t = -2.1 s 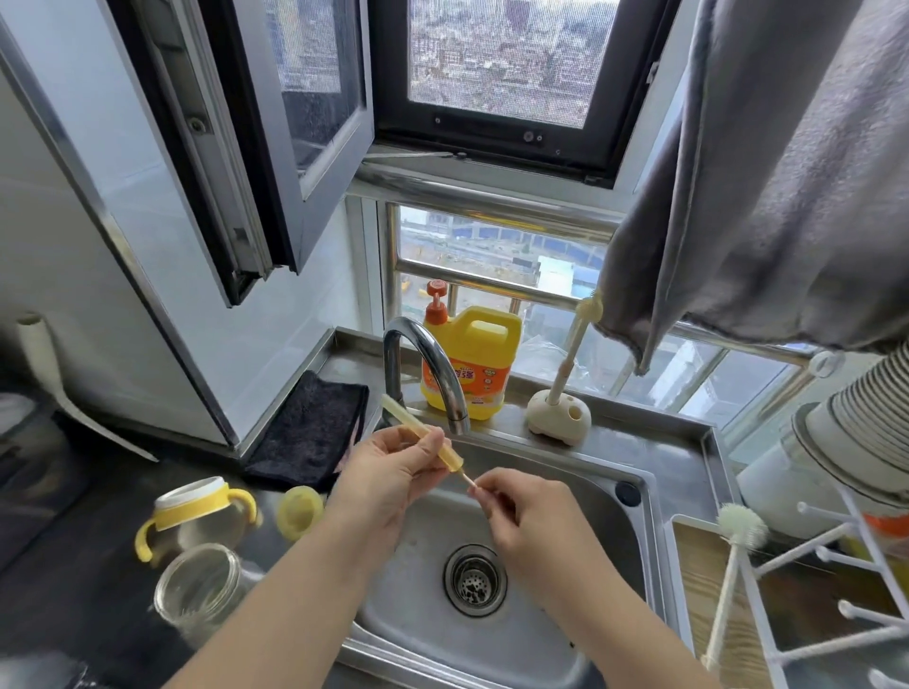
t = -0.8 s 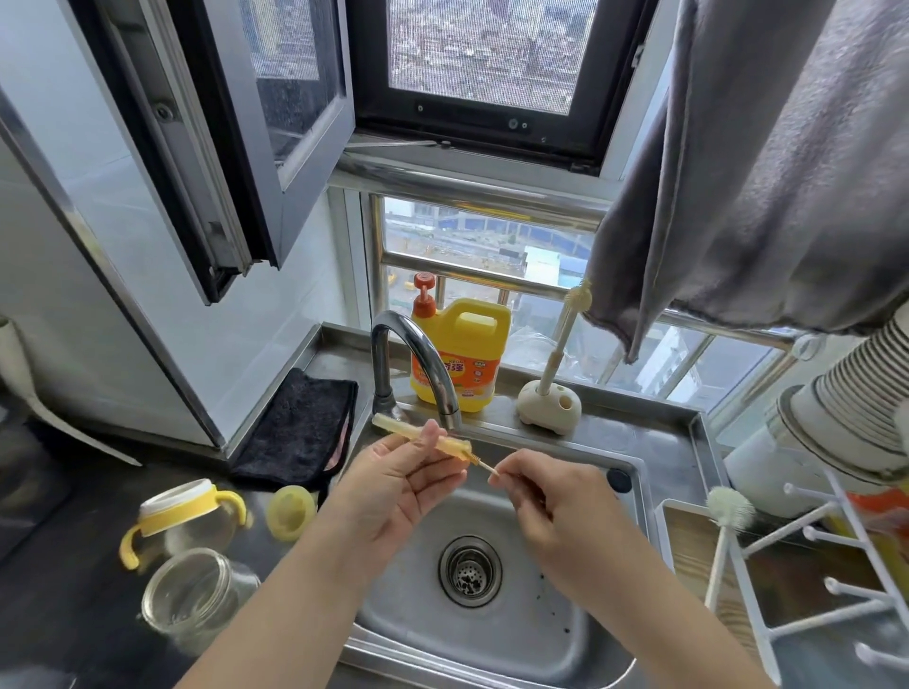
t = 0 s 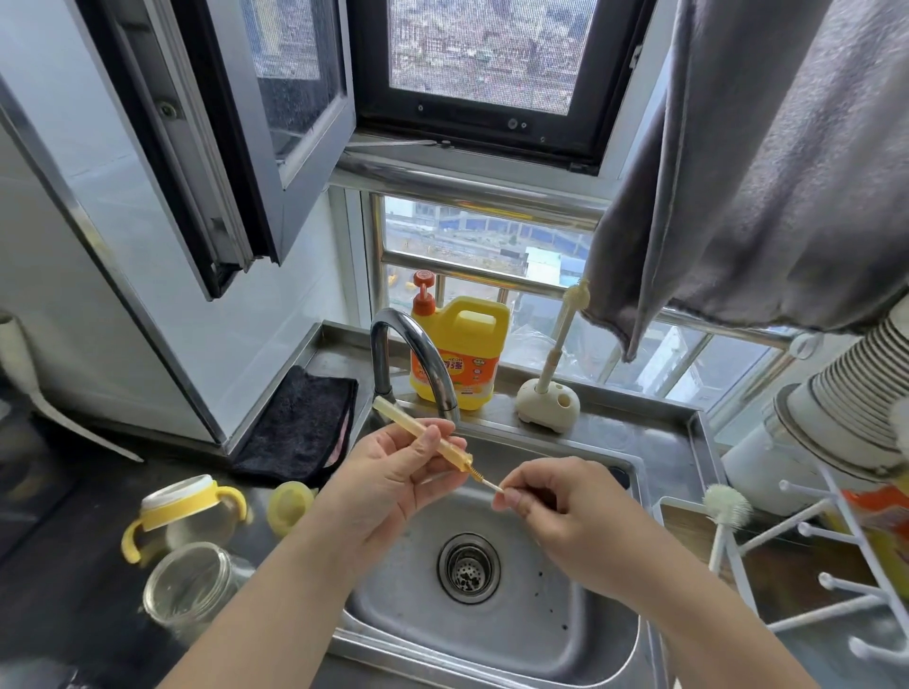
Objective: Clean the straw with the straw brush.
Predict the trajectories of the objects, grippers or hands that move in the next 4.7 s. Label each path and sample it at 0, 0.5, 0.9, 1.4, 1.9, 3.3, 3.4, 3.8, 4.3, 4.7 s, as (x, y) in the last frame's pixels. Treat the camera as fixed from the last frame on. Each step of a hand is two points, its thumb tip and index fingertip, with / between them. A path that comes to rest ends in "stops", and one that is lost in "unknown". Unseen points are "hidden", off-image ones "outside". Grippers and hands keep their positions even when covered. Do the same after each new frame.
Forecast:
pale yellow straw: (422, 433) (422, 439) (418, 449) (430, 444) (442, 446) (422, 406) (439, 413) (427, 424) (423, 426) (410, 426)
thin straw brush: (496, 489) (499, 498) (503, 503) (502, 511) (493, 500) (472, 484) (470, 478) (492, 481) (474, 487) (478, 482)
left hand: (441, 434)/(458, 430) (441, 442)/(460, 429) (438, 444)/(452, 444) (441, 439)/(461, 436) (471, 470)/(483, 465) (447, 419)/(463, 431) (458, 428)/(475, 439) (444, 433)/(453, 417) (440, 422)/(458, 427) (422, 420)/(443, 425)
right hand: (502, 494)/(491, 516) (502, 498)/(492, 529) (502, 509)/(491, 540) (506, 513)/(494, 547) (491, 498)/(486, 535) (474, 499)/(465, 516) (464, 490)/(462, 497) (507, 560)/(499, 540) (476, 494)/(465, 525) (507, 536)/(498, 545)

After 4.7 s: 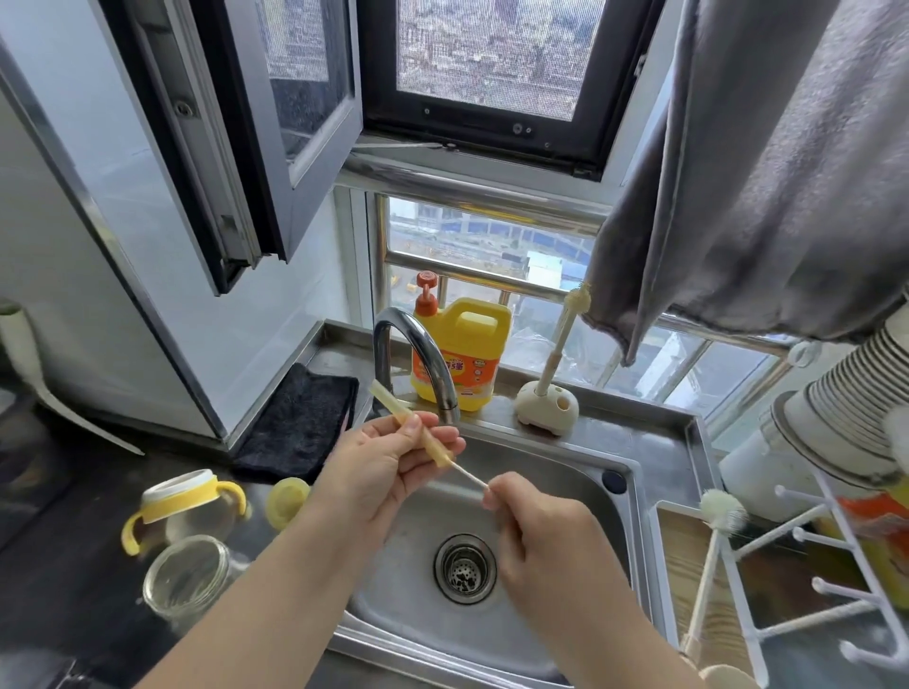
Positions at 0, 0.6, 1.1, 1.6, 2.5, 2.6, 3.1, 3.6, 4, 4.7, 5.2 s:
pale yellow straw: (412, 423) (449, 429) (449, 436) (405, 427) (441, 444) (441, 444) (444, 437) (425, 405) (391, 412) (427, 523) (501, 544)
thin straw brush: (477, 480) (480, 483) (486, 481) (477, 476) (478, 491) (473, 493) (487, 490) (477, 483) (483, 489) (530, 529) (650, 546)
left hand: (423, 417)/(444, 422) (452, 427)/(470, 412) (442, 405)/(463, 420) (397, 399)/(420, 411) (420, 396)/(442, 401) (424, 396)/(445, 402) (435, 397)/(435, 402) (441, 410)/(451, 404) (412, 406)/(409, 412) (436, 526)/(438, 518) (510, 553)/(512, 546)
right hand: (505, 534)/(496, 542) (483, 477)/(475, 509) (488, 481)/(478, 515) (492, 504)/(487, 517) (484, 509)/(490, 528) (473, 496)/(476, 530) (487, 493)/(490, 525) (485, 502)/(470, 524) (514, 525)/(503, 547) (539, 572)/(528, 574) (643, 560)/(637, 561)

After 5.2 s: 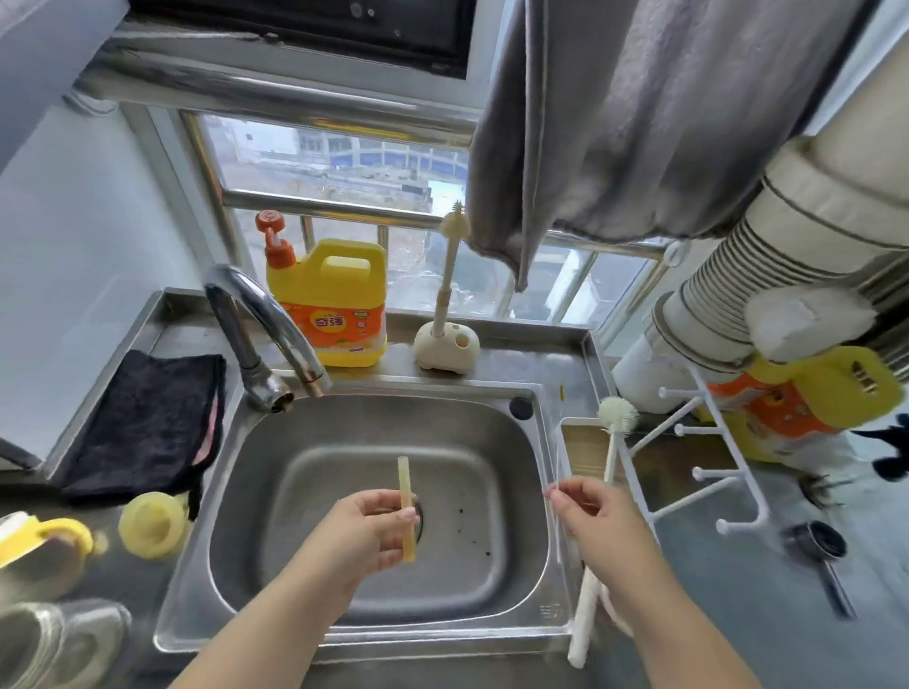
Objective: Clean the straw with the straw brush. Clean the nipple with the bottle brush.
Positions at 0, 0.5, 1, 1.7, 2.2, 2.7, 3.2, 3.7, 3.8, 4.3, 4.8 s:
pale yellow straw: (406, 509) (518, 509) (502, 513) (436, 451) (304, 483) (270, 486) (225, 189) (277, 220) (274, 219) (271, 218) (236, 133)
thin straw brush: (554, 476) (641, 494) (621, 489) hidden hidden hidden hidden hidden hidden hidden hidden
cream bottle brush with pointed tip: (445, 284) (445, 284) (445, 284) (445, 284) (444, 286) (468, 237) (358, 335) (343, 320) (342, 321) (341, 321) (405, 308)
left hand: (417, 516)/(419, 507) (526, 518)/(531, 510) (509, 520)/(513, 513) (443, 459)/(447, 451) (311, 485)/(316, 475) (277, 489)/(279, 481) (204, 184)/(215, 209) (227, 222)/(279, 214) (222, 225)/(271, 231) (215, 221)/(272, 220) (224, 146)/(235, 139)
right hand: (549, 491)/(543, 493) (638, 511)/(631, 515) (615, 512)/(621, 518) (502, 407)/(504, 395) (433, 292)/(435, 288) (456, 240)/(457, 250) (347, 328)/(333, 335) (335, 313)/(322, 319) (335, 315)/(321, 318) (336, 316)/(322, 317) (406, 315)/(378, 294)

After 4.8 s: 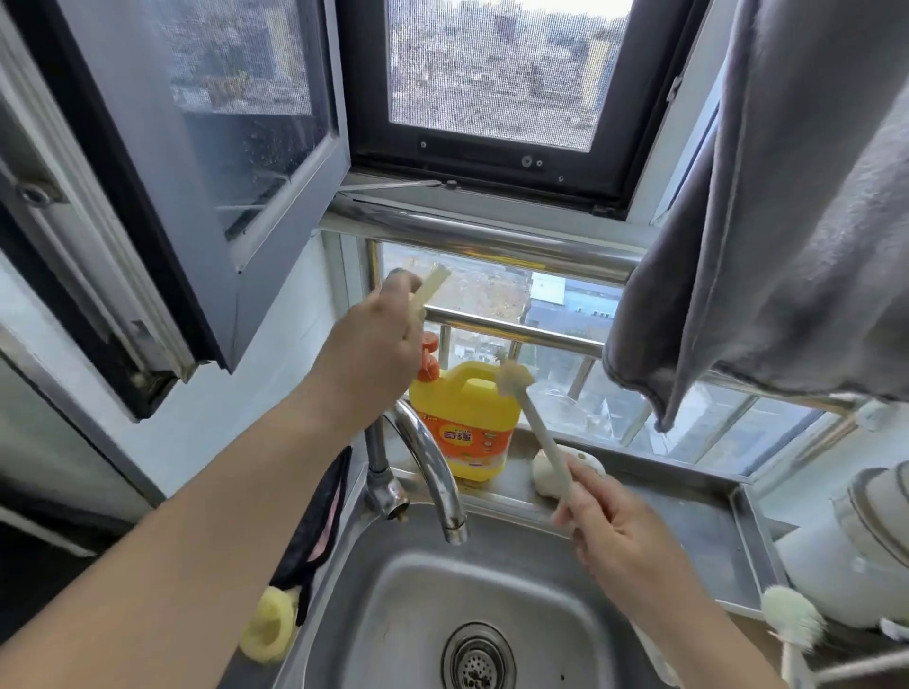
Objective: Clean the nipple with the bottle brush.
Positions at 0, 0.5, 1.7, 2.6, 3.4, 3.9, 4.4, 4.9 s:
pale yellow straw: (428, 287) outside outside outside outside outside outside outside
cream bottle brush with pointed tip: (560, 469) outside outside outside (693, 677) outside outside outside
left hand: (417, 299)/(424, 291) (513, 611)/(548, 598) (499, 627)/(522, 594) (538, 609)/(564, 575) (535, 592)/(565, 561) (526, 576)/(560, 547) (519, 537)/(552, 550) (515, 536)/(548, 577)
right hand: (559, 476)/(534, 450) outside/(628, 653) outside/(576, 643) outside/(621, 647) outside/(660, 607) outside/(623, 646) outside/(611, 667) outside/(638, 665)

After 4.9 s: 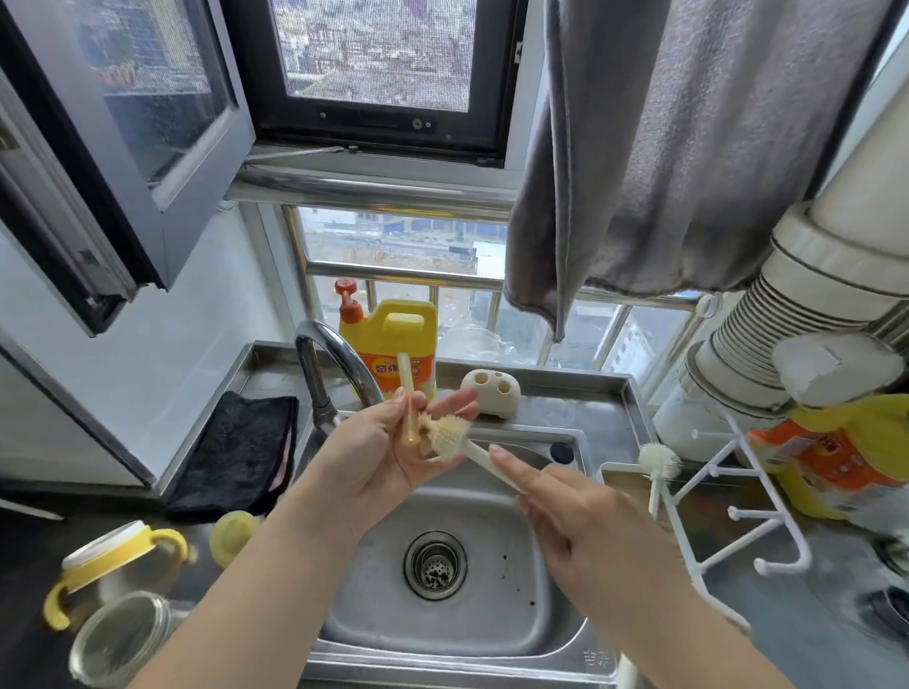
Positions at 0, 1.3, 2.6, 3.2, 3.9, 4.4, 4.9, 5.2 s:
pale yellow straw: (409, 399) (252, 537) (191, 581) (206, 585) stops
cream bottle brush with pointed tip: (508, 477) (370, 554) (346, 539) (358, 551) (349, 520) (425, 487) (446, 513) (463, 478)
yellow silicone bottle nipple: (232, 537) (232, 537) (232, 537) (235, 526) (296, 504) (368, 464) (362, 458) (378, 455)
left hand: (409, 388)/(427, 400) (264, 570)/(272, 549) (264, 538)/(238, 539) (256, 531)/(244, 533) (270, 484)/(322, 472) (341, 438)/(388, 432) (343, 426)/(392, 427) (369, 412)/(401, 407)
right hand: (521, 497)/(488, 441) (384, 567)/(338, 531) (355, 553)/(324, 527) (363, 566)/(336, 540) (367, 552)/(327, 505) (444, 550)/(406, 469) (461, 547)/(427, 482) (477, 519)/(447, 450)

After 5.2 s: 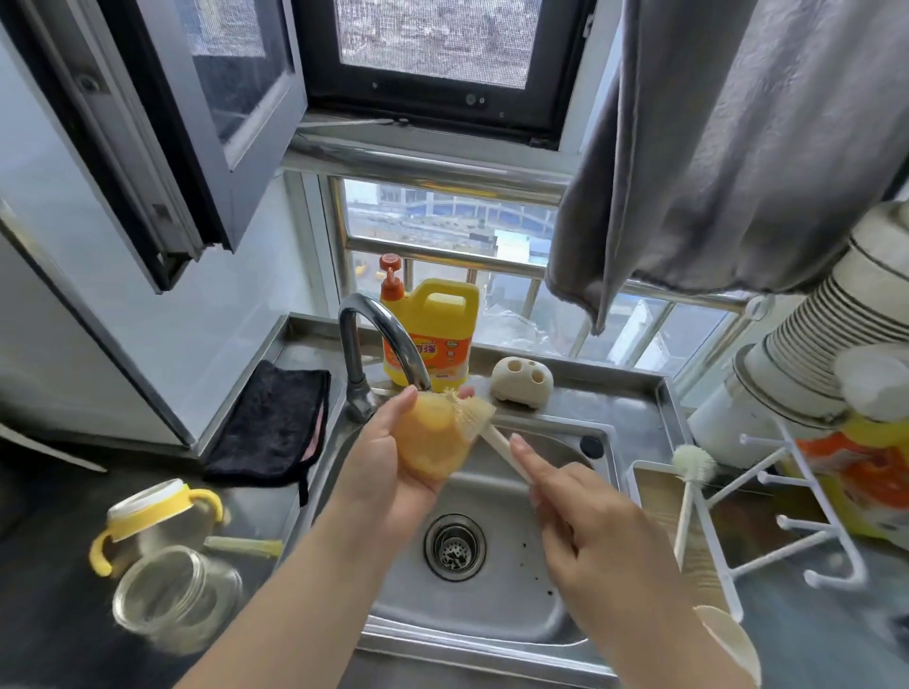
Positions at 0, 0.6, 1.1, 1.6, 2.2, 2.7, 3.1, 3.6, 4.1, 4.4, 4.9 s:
cream bottle brush with pointed tip: (518, 463) (575, 460) (600, 472) (574, 451) (571, 433) (569, 463) (573, 468) (561, 430) (583, 469) (575, 472) (586, 449)
yellow silicone bottle nipple: (432, 433) (496, 447) (488, 436) (503, 402) (506, 413) (487, 404) (485, 422) (497, 414) (488, 397) (484, 388) (528, 410)
left hand: (423, 389)/(454, 387) (498, 400)/(525, 393) (513, 413)/(525, 383) (487, 358)/(535, 362) (492, 361)/(517, 372) (509, 401)/(495, 366) (498, 420)/(501, 385) (500, 397)/(501, 374) (486, 371)/(499, 365) (496, 373)/(499, 361) (528, 415)/(536, 385)
right hand: (531, 505)/(502, 433) (582, 493)/(552, 423) (608, 503)/(581, 429) (597, 497)/(564, 418) (582, 490)/(556, 413) (578, 509)/(553, 427) (593, 520)/(561, 436) (579, 492)/(548, 417) (603, 515)/(567, 432) (593, 524)/(553, 442) (579, 520)/(562, 430)

